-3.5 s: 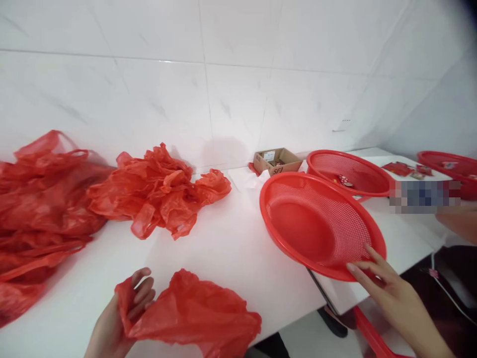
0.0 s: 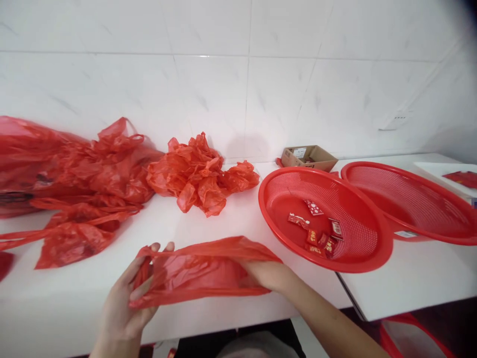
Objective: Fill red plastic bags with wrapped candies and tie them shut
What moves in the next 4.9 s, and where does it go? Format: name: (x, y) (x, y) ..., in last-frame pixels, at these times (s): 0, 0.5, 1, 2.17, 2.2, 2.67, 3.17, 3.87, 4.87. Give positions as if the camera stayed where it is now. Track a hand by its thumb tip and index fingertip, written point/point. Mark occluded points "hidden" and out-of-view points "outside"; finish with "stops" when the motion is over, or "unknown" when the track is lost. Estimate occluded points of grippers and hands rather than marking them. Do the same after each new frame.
red plastic bag: (209, 271) (231, 270) (246, 279) (244, 293) (244, 292) (240, 292) (240, 291) (238, 294) (240, 290)
red and white patterned candies: (306, 214) (308, 210) (309, 206) (241, 285) (242, 284) (245, 284) (246, 283) (242, 291) (243, 290)
red and gold wrapped candies: (320, 245) (320, 245) (320, 245) (313, 247) (312, 247) (318, 207) (293, 228) (233, 279) (228, 281)
small red wrapped candies: (336, 229) (336, 229) (336, 229) (336, 229) (336, 229) (336, 229) (336, 229) (336, 229) (276, 217)
left hand: (153, 255)/(157, 248) (177, 251)/(174, 252) (154, 260)/(176, 243) (135, 293)/(181, 243) (138, 291)/(182, 243) (128, 289)/(175, 243) (132, 282)/(176, 244) (131, 295)/(182, 241) (126, 299)/(173, 250)
right hand: (234, 268)/(225, 256) (291, 216)/(286, 208) (307, 210)/(302, 204) (315, 248)/(298, 228) (315, 250)/(300, 232) (310, 213)/(310, 214) unknown

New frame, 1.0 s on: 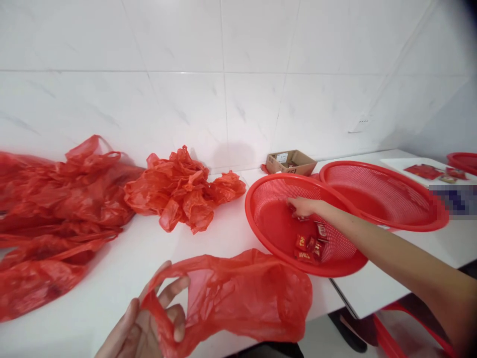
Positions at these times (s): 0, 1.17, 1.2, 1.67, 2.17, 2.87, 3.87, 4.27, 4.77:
red plastic bag: (238, 298) (235, 318) (235, 317) (232, 316) (232, 315) (229, 320) (231, 314) (231, 314) (225, 314)
red and white patterned candies: (296, 211) (228, 314) (229, 313) (233, 309) (234, 308) (228, 322) (230, 318) (224, 318) (235, 308)
red and gold wrapped candies: (309, 250) (303, 252) (302, 252) (303, 212) (281, 237) (222, 303) (215, 309) (210, 309) (215, 300)
small red wrapped candies: (321, 232) (321, 232) (321, 232) (321, 232) (321, 232) (321, 232) (265, 225) (240, 256) (227, 320)
left hand: (130, 298)/(158, 272) (102, 349)/(163, 271) (105, 346)/(164, 271) (94, 343)/(157, 273) (100, 334)/(157, 273) (97, 353)/(163, 269) outside/(154, 281) (108, 345)/(163, 271) (165, 313)/(158, 284)
right hand: (294, 215)/(289, 209) (305, 254)/(287, 234) (305, 255)/(289, 238) (297, 218)/(296, 219) unknown

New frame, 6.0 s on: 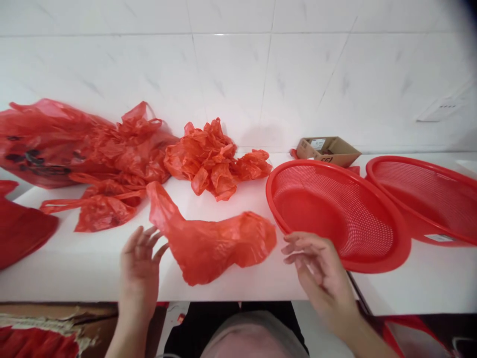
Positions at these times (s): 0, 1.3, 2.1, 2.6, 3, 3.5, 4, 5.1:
red plastic bag: (212, 244) (210, 231) (208, 218) (206, 248) (205, 221) (221, 232) (215, 229) (221, 231)
left hand: (154, 266)/(147, 232) (173, 192)/(173, 188) (139, 175)/(155, 171) (205, 174)/(210, 197) (207, 187)/(212, 196) (198, 200)/(209, 189) (181, 221)/(188, 232) (201, 221)/(205, 225)
right hand: (297, 262)/(293, 247) (229, 176)/(236, 162) (216, 157)/(204, 146) (216, 181)/(204, 165) (216, 208)/(205, 201) (215, 191)/(209, 188) (235, 187)/(238, 196) (232, 203)/(238, 207)

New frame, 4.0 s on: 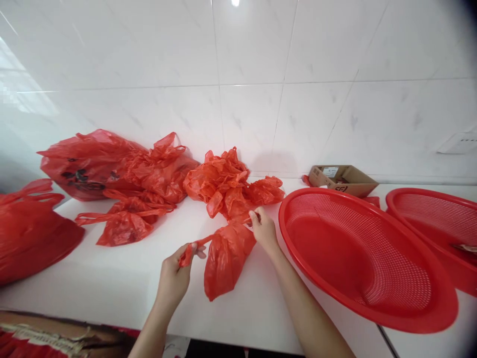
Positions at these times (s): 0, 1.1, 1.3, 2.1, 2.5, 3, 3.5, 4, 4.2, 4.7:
red plastic bag: (227, 256) (231, 257) (226, 252) (230, 244) (231, 245) (231, 259) (236, 258) (212, 255) (176, 266) (105, 244)
left hand: (197, 245)/(202, 256) (214, 245)/(218, 250) (208, 241)/(213, 244) (208, 240)/(215, 230) (209, 241)/(214, 236) (206, 263)/(207, 276) (229, 240)/(227, 233) (197, 250)/(200, 249) (169, 253)/(168, 249) (100, 236)/(106, 228)
right hand: (249, 213)/(251, 221) (245, 229)/(250, 233) (248, 225)/(253, 231) (248, 226)/(249, 226) (254, 220)/(255, 223) (257, 220)/(258, 224) (256, 218)/(260, 223) (259, 215)/(263, 219) (259, 216)/(261, 220) (251, 221)/(254, 222)

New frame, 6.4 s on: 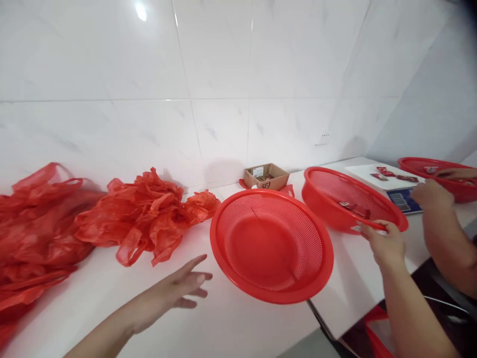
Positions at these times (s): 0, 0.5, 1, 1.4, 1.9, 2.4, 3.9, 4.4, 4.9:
red plastic colander basket: hidden (366, 175) (263, 239) (275, 230) (279, 230) stops
red plastic colander basket: (271, 246) (316, 228) (330, 223) stops
red plastic bag: hidden hidden (147, 239) (146, 237) (134, 256) (131, 302) (98, 345) outside (137, 337)
left hand: (202, 273)/(205, 255) (262, 231)/(256, 220) unknown

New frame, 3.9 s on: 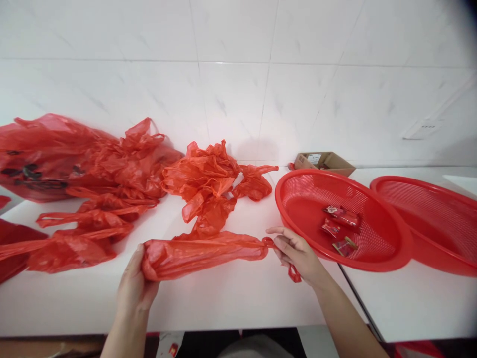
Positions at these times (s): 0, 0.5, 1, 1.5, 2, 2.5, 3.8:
red plastic bag: (203, 254) (216, 261) (230, 259) (245, 278) (260, 305) (208, 291) (107, 261)
left hand: (147, 245)/(152, 245) (144, 246)/(151, 241) (188, 248)/(194, 253) (247, 241)/(246, 221) (255, 235)/(234, 245) (209, 215)/(194, 232) (62, 183)/(90, 202)
right hand: (274, 238)/(266, 233) (318, 229)/(317, 226) (272, 249)/(271, 238) (281, 266)/(276, 270) (292, 239)/(292, 227) (293, 218)/(290, 215) (226, 237)/(221, 235)

